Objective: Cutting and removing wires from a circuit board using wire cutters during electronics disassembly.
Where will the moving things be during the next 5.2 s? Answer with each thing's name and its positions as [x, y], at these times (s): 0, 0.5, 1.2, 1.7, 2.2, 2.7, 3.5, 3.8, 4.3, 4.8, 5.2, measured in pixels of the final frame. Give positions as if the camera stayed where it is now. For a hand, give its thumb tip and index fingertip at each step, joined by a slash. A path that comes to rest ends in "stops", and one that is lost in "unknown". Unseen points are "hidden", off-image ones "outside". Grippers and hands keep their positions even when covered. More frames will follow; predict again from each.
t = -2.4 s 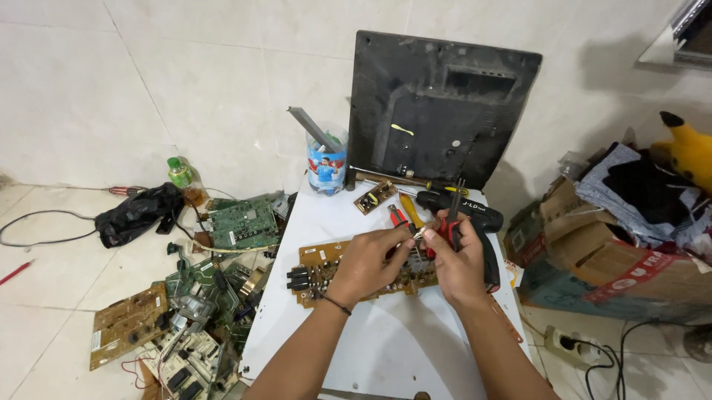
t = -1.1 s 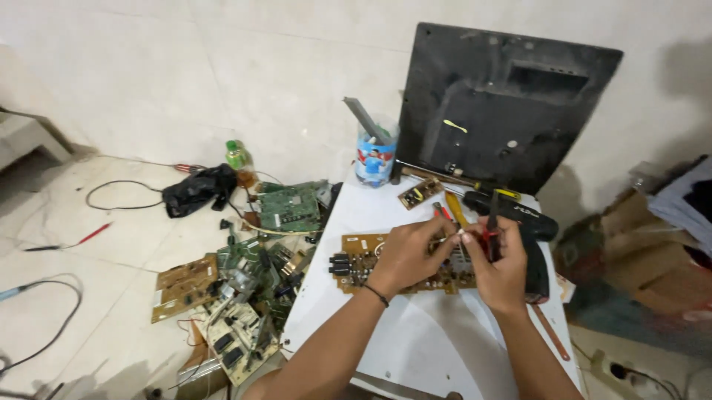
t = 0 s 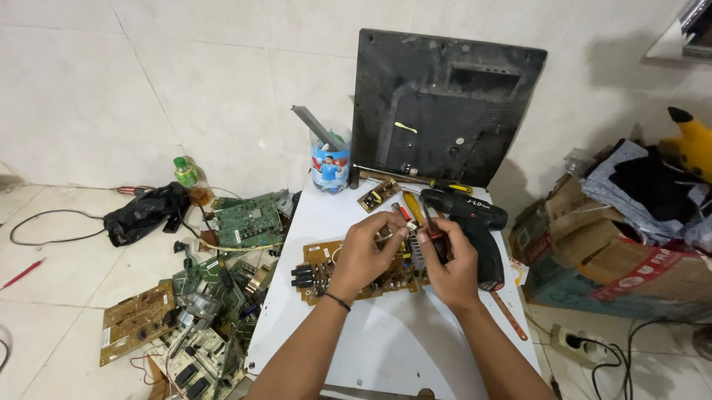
red-handled wire cutters: [434, 231] [440, 230] [436, 233] [422, 234] [441, 231] [436, 233] [443, 227] [444, 228] [437, 228] [441, 229] [417, 238]
white wire with connectors: [409, 226] [410, 232] [397, 225] [403, 232] [397, 228] [410, 233] [414, 233] [416, 233] [409, 249] [383, 245] [394, 253]
left hand: [403, 233]/[403, 227] [406, 237]/[408, 234] [401, 228]/[403, 222] [404, 229]/[406, 226] [401, 227]/[404, 225] [405, 235]/[411, 228] [407, 235]/[411, 230] [407, 240]/[412, 232] [404, 244]/[410, 241] [379, 213]/[377, 210] [385, 215]/[384, 214]

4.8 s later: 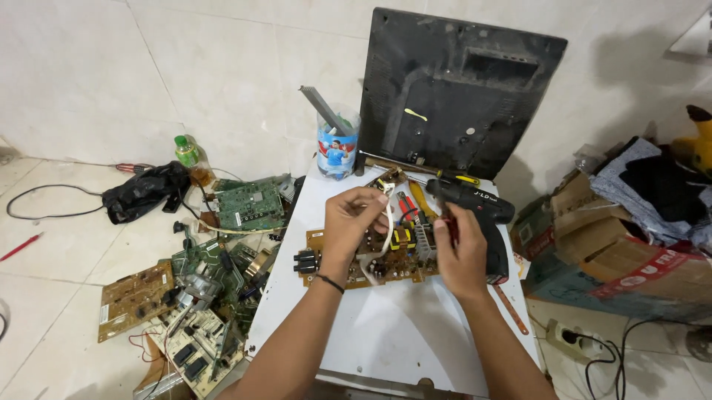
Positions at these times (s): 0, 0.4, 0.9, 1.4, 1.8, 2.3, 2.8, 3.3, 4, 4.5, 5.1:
red-handled wire cutters: [448, 219] [423, 227] [439, 238] stops
white wire with connectors: [388, 233] [398, 241] [411, 247] [411, 250] [411, 249] [410, 247] [409, 246] [411, 243] [409, 236] [408, 237] [405, 230]
left hand: [385, 200]/[384, 197] [392, 203]/[390, 202] [407, 225]/[408, 218] [408, 229]/[410, 226] [409, 222]/[411, 222] [410, 225]/[410, 225] [411, 217]/[410, 215] [409, 223]/[409, 227] [409, 226]/[406, 231] [406, 220]/[407, 237] [393, 205]/[390, 219]
right hand: [439, 221]/[440, 207] [417, 234]/[421, 220] [417, 230]/[418, 220] [419, 230]/[417, 232] [424, 233]/[417, 238] [419, 228]/[416, 227] [427, 230]/[418, 239] [415, 231]/[413, 229] [429, 224]/[425, 224] [419, 229]/[419, 228] [394, 263]/[403, 236]

